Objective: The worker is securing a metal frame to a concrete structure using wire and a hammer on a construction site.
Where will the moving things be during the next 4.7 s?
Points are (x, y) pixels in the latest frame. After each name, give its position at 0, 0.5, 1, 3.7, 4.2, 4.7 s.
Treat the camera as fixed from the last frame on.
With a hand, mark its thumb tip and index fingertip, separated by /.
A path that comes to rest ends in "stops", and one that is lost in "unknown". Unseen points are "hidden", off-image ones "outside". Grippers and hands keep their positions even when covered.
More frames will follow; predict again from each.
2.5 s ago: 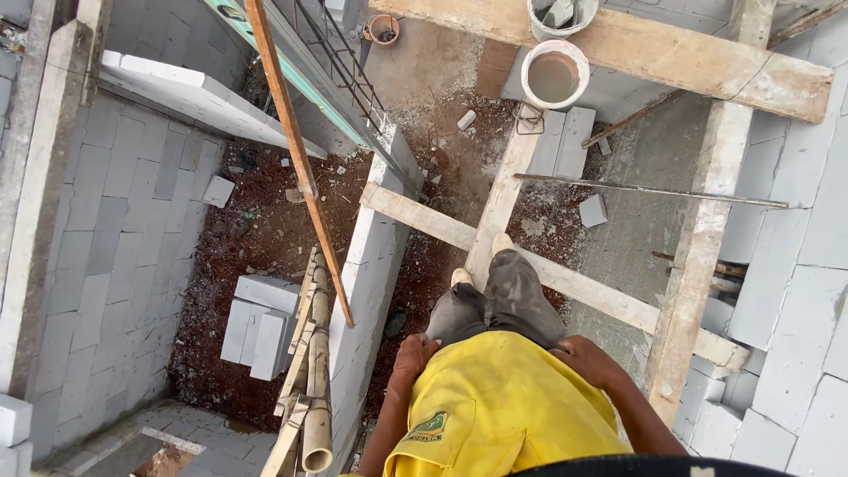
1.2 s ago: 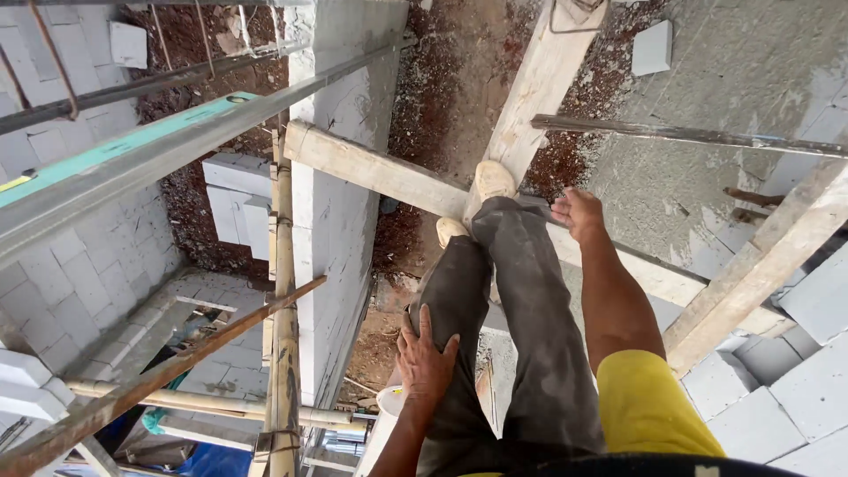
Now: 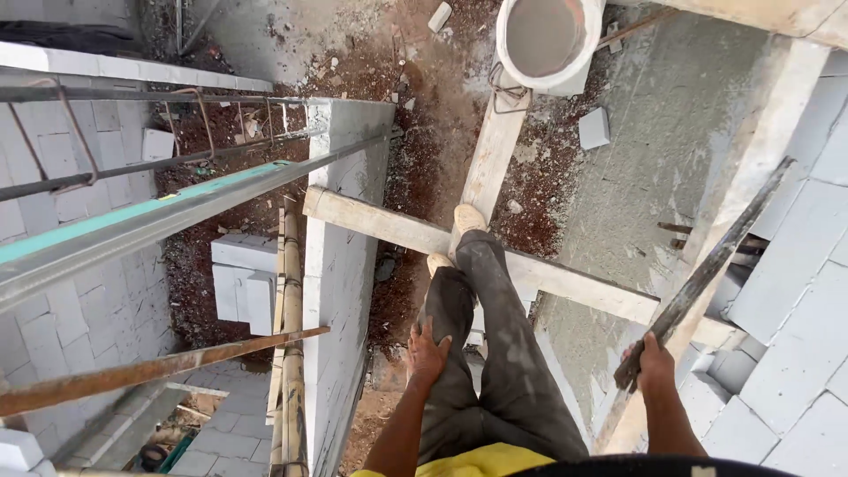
long weathered dark wooden batten: (709, 269) (651, 279) (593, 290) (476, 268) (415, 266) (356, 265)
left hand: (450, 338)/(428, 315) (425, 369)/(416, 363) (421, 385)/(414, 377) (426, 432)/(433, 428) (475, 448)/(485, 438) (484, 460)/(494, 445)

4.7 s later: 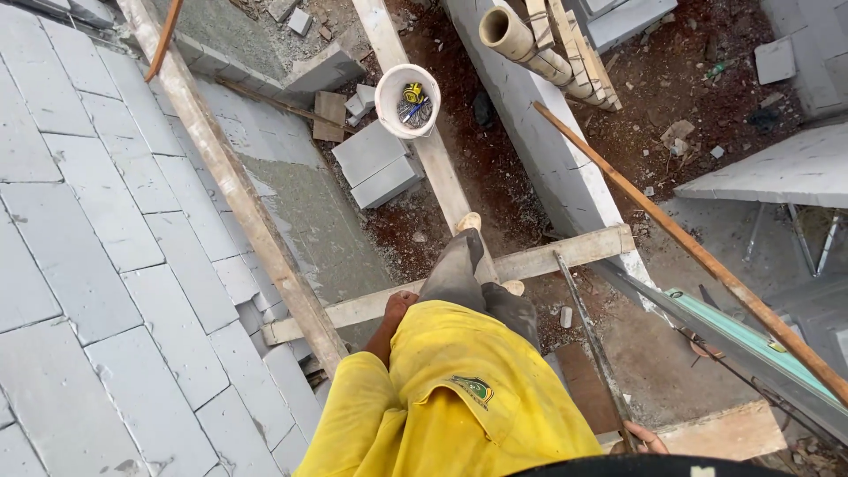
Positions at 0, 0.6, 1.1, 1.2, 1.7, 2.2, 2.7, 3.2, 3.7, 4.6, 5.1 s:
long weathered dark wooden batten: (596, 351) (599, 268) (582, 235) (590, 234) (561, 177) (528, 120) (451, 7) outside outside outside outside
left hand: (420, 291)/(419, 297) (382, 243)/(383, 249) (361, 259)/(364, 265) (359, 270)/(364, 279) (346, 289)/(344, 288) (289, 71)/(291, 80) (264, 16)/(267, 24) outside outside outside outside
right hand: (646, 456)/(624, 438) (628, 291)/(636, 290) (612, 244)/(615, 255) (609, 231)/(612, 244) (580, 159)/(587, 176) (534, 104)/(544, 129) (441, 9)/(455, 13) outside outside outside outside

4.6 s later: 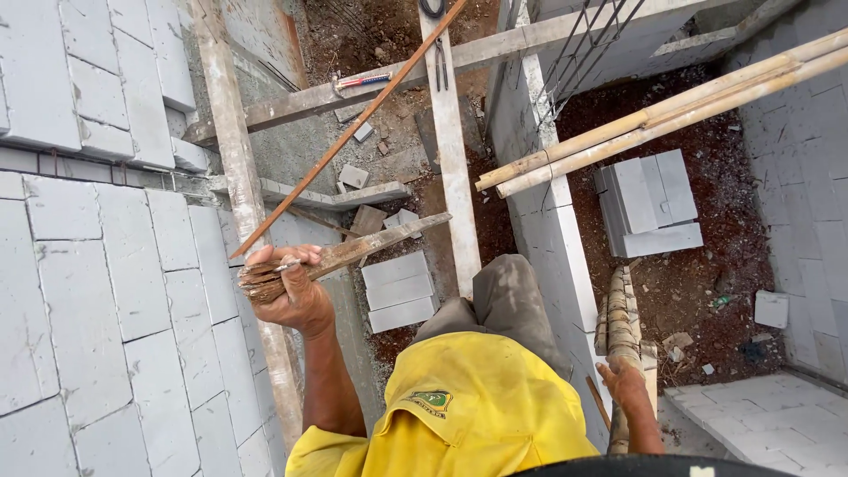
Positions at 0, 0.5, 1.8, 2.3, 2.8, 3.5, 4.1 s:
long weathered dark wooden batten: (347, 252) (292, 211) outside outside outside outside outside
left hand: (290, 263)/(268, 248) (208, 210)/(199, 220) (130, 5)/(131, 10) outside outside outside outside
right hand: (597, 365)/(607, 359) (561, 370)/(565, 353) (556, 220)/(556, 223) (566, 163)/(568, 165) (556, 121)/(557, 126) (583, 156)/(555, 153) outside

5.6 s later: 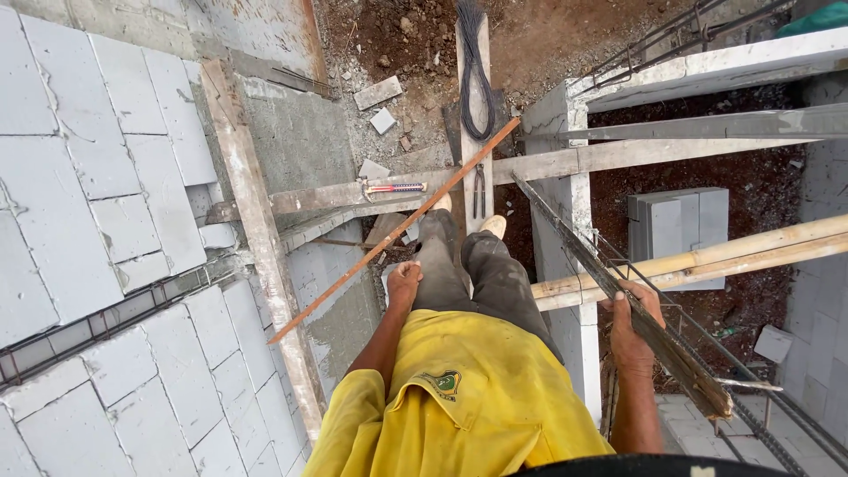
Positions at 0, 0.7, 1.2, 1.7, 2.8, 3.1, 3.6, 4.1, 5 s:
long weathered dark wooden batten: (613, 289) (611, 311) (602, 272) (594, 313) (522, 53) (521, 71) (535, 96) (538, 140) (555, 161)
left hand: (418, 262)/(420, 264) (428, 237)/(422, 238) (430, 237)/(406, 231) (429, 213)/(414, 215) (532, 60)/(531, 76) (533, 82)/(533, 91) (540, 109)/(542, 114) (527, 119)/(533, 123) (553, 160)/(557, 160)
right hand: (619, 295)/(621, 285) (614, 308)/(614, 301) (613, 284)/(614, 278) (621, 345)/(643, 354) (550, 244)/(547, 245) (554, 227)/(553, 230) (522, 208)/(528, 209) (528, 185)/(524, 185) (536, 201)/(533, 201)

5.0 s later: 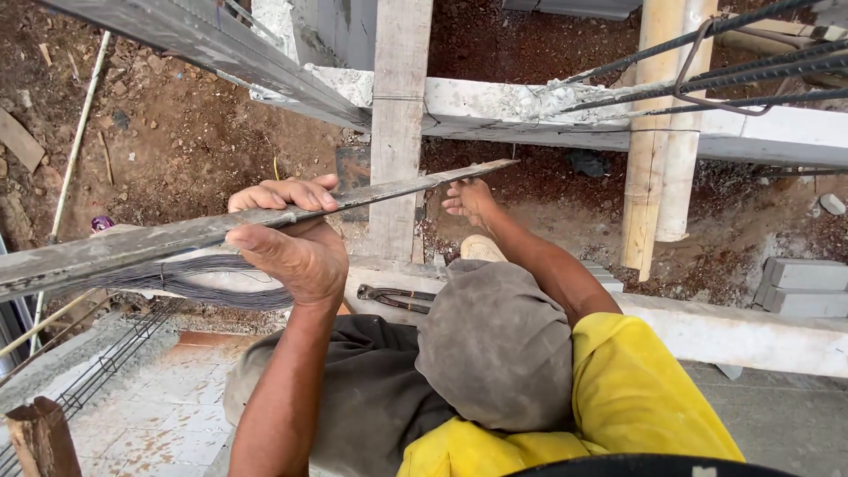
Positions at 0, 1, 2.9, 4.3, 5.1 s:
long weathered dark wooden batten: (258, 219) (280, 191) (457, 205) (227, 392) (297, 376)
claw hammer with red, white and blue handle: hidden hidden (357, 475) (265, 343) (498, 213)
left hand: (233, 241)/(274, 202) (266, 176)/(285, 168) (373, 427)/(392, 431) (352, 332)/(361, 322) (314, 366)/(346, 338)
right hand: (453, 180)/(453, 183) (522, 153)/(516, 157) (407, 162)/(426, 168) (402, 328)/(383, 300) (459, 192)/(465, 178)

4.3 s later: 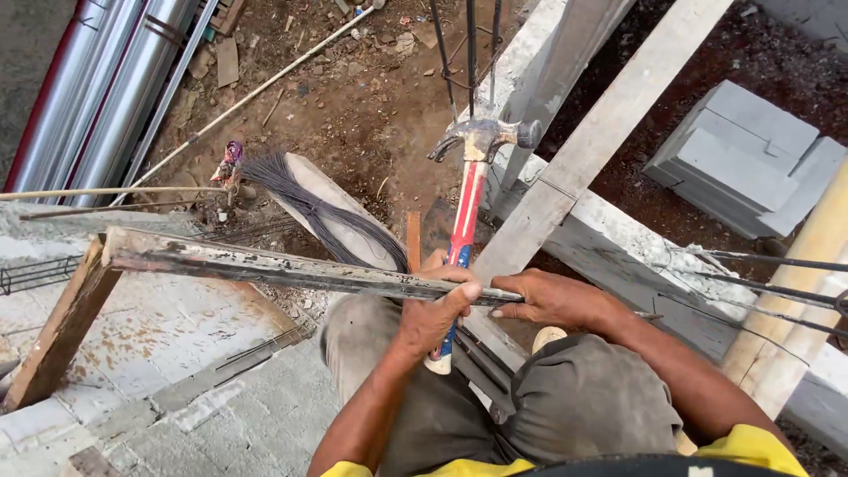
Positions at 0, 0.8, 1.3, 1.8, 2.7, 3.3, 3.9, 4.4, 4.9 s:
long weathered dark wooden batten: (351, 278) (416, 295) (498, 262) (535, 245) (549, 243) (553, 238) (553, 233) (546, 230) (533, 232)
claw hammer with red, white and blue handle: (461, 238) (622, 258) (624, 455) (611, 459) (611, 390) (620, 382) (635, 356) (647, 343) (649, 346)
left hand: (478, 288)/(476, 291) (433, 295)/(456, 296) (528, 256)/(533, 275) (546, 229)/(550, 254) (548, 221)/(545, 249) (550, 219)/(545, 251) (553, 212)/(551, 241) (537, 204)/(538, 232) (517, 201)/(525, 228)
right hand: (496, 319)/(486, 293) (605, 244)/(618, 235) (620, 407)/(624, 411) (616, 404)/(612, 410) (612, 374)/(608, 381) (618, 374)/(615, 379) (639, 348)/(637, 351) (657, 333)/(652, 337) (658, 338)/(649, 339)

